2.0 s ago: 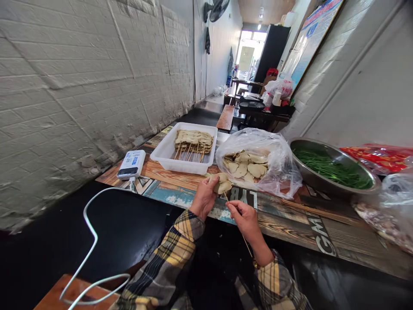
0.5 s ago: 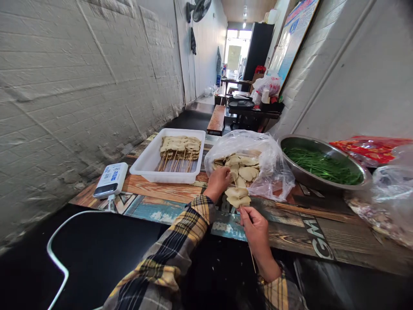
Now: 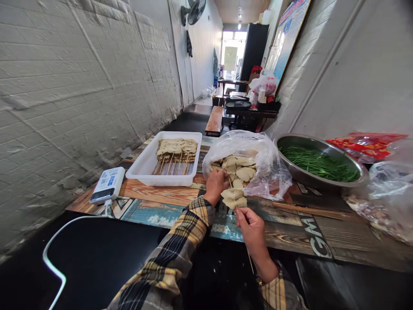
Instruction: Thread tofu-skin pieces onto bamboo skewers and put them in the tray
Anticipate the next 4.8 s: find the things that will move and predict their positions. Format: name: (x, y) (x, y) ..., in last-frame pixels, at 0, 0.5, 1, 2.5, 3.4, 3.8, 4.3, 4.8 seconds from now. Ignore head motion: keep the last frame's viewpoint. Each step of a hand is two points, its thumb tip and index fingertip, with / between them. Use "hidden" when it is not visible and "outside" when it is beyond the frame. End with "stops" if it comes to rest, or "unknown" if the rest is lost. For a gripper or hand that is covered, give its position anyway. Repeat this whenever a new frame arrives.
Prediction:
bamboo skewer with tofu-skin pieces: (236, 207) (236, 207) (235, 208) (227, 216) stops
oval tofu-skin piece: hidden (224, 176) (213, 180) (209, 187) (208, 191) stops
left hand: (227, 182)/(226, 176) (224, 176)/(227, 177) (216, 176)/(213, 177) (210, 191)/(210, 183) (211, 194)/(213, 185) (213, 195)/(212, 187) (208, 193)/(208, 186) (207, 191)/(206, 190)
right hand: (237, 211)/(233, 215) (237, 210)/(233, 215) (236, 212)/(232, 216) (227, 220)/(226, 226) stops

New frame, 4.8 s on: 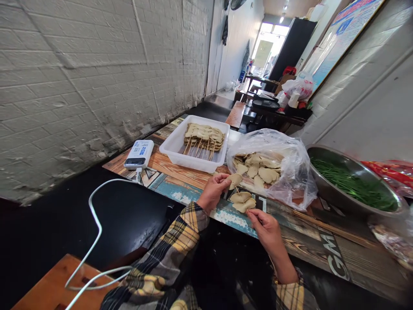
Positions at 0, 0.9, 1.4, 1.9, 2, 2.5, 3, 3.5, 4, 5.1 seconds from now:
left hand: (234, 180)/(231, 179) (235, 182)/(233, 182) (234, 182)/(233, 181) (235, 180)/(234, 180) (235, 180)/(233, 181) (234, 181)/(230, 182) (239, 185)/(237, 181) (237, 183)/(233, 183) (239, 185)/(234, 182) (242, 189)/(239, 186)
right hand: (249, 214)/(244, 215) (247, 209)/(242, 211) (247, 209)/(241, 212) (246, 208)/(241, 212) (246, 208)/(241, 212) (245, 206)/(240, 211) (246, 205)/(242, 210) (245, 207)/(241, 212) (245, 207)/(240, 211) (240, 195)/(244, 180)

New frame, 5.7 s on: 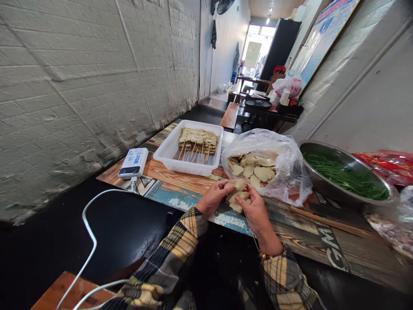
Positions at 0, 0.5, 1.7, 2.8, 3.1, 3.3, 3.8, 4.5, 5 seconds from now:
bamboo skewer with tofu-skin pieces: (241, 205) (235, 201) (241, 205) (251, 195) (254, 195) (254, 194) (258, 196) (284, 202) (282, 200)
oval tofu-skin piece: (236, 185) (228, 181) (234, 183) (246, 180) (249, 180) (250, 180) (254, 180) (284, 181) (281, 181)
left hand: (236, 188)/(239, 186) (230, 183)/(231, 181) (237, 183)/(237, 183) (256, 195)/(253, 195) (261, 198)/(256, 195) (260, 199)/(255, 193) (265, 200)/(261, 193) (251, 174)/(250, 173) (256, 183)/(251, 178)
right hand: (235, 196)/(239, 182) (244, 198)/(249, 185) (248, 222)/(240, 222) (253, 209)/(246, 211) (256, 209)/(249, 214) (257, 209)/(248, 213) (261, 209)/(252, 217) (286, 210)/(276, 211) (283, 210)/(273, 210)

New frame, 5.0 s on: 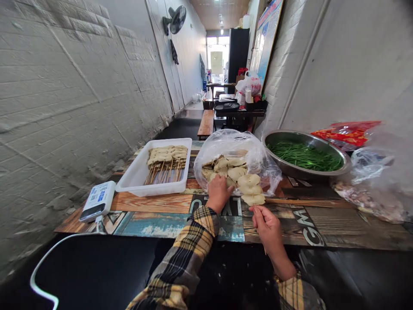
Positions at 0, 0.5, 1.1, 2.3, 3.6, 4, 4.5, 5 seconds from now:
bamboo skewer with tofu-skin pieces: (254, 199) (253, 198) (229, 218) (226, 219) stops
oval tofu-skin piece: (249, 180) (248, 181) (216, 203) (215, 205) stops
oval tofu-skin piece: (227, 182) (218, 186) (205, 192) (204, 192) (204, 193) stops
right hand: (255, 209)/(249, 211) (254, 209)/(248, 211) (235, 227)/(232, 235) (232, 227)/(229, 233) stops

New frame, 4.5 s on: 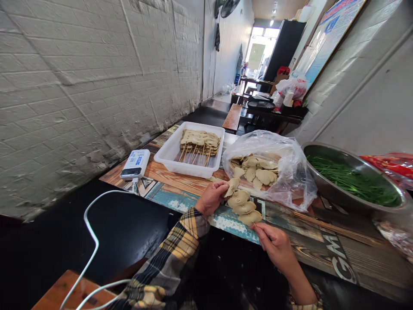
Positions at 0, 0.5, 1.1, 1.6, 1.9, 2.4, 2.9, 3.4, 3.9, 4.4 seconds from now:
bamboo skewer with tofu-skin pieces: (248, 215) (248, 214) (247, 212) (246, 211) (246, 210) (246, 209) (246, 208) (245, 208) (242, 207) (234, 203)
oval tofu-skin piece: (239, 198) (240, 197) (239, 197) (239, 195) (239, 194) (238, 193) (239, 192) (237, 192) (234, 191) (230, 187)
oval tofu-skin piece: (232, 186) (234, 187) (234, 187) (233, 185) (233, 184) (233, 183) (235, 182) (232, 182) (232, 181) (224, 179)
left hand: (231, 186)/(228, 192) (232, 187)/(233, 192) (232, 186)/(233, 188) (233, 184)/(235, 186) (233, 184)/(234, 186) (232, 184)/(231, 188) (231, 183)/(232, 184) (232, 187)/(227, 188) (225, 179)/(232, 182) (226, 180)/(228, 179)
right hand: (257, 228)/(250, 230) (256, 225)/(249, 229) (256, 225)/(248, 229) (254, 222)/(247, 227) (254, 221)/(247, 226) (254, 220)/(247, 226) (255, 218)/(247, 224) (253, 219)/(246, 225) (249, 220)/(242, 224) (240, 217)/(235, 221)

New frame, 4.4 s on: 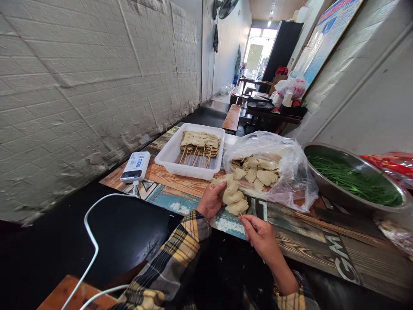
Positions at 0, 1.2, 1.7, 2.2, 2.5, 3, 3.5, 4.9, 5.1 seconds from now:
bamboo skewer with tofu-skin pieces: (236, 205) (237, 207) (237, 206) (234, 204) (236, 202) (238, 194) (235, 189) (204, 139) (204, 139)
oval tofu-skin piece: (231, 189) (232, 191) (233, 191) (232, 189) (232, 187) (234, 182) (231, 179) hidden hidden
oval tofu-skin piece: (225, 180) (227, 183) (230, 183) (229, 182) (228, 179) (231, 175) (229, 172) hidden hidden
left hand: (228, 181)/(230, 180) (229, 183)/(231, 184) (231, 185)/(231, 185) (228, 183)/(230, 184) (225, 182)/(231, 182) (242, 204)/(243, 191) (239, 200)/(239, 187) (239, 201)/(238, 200) (238, 200)/(237, 200)
right hand: (242, 219)/(237, 223) (243, 217)/(237, 221) (240, 214)/(236, 221) (240, 214)/(236, 221) (243, 217)/(239, 221) (245, 213)/(239, 215) (244, 217)/(239, 218) (209, 143)/(208, 144) (207, 147)/(206, 150)

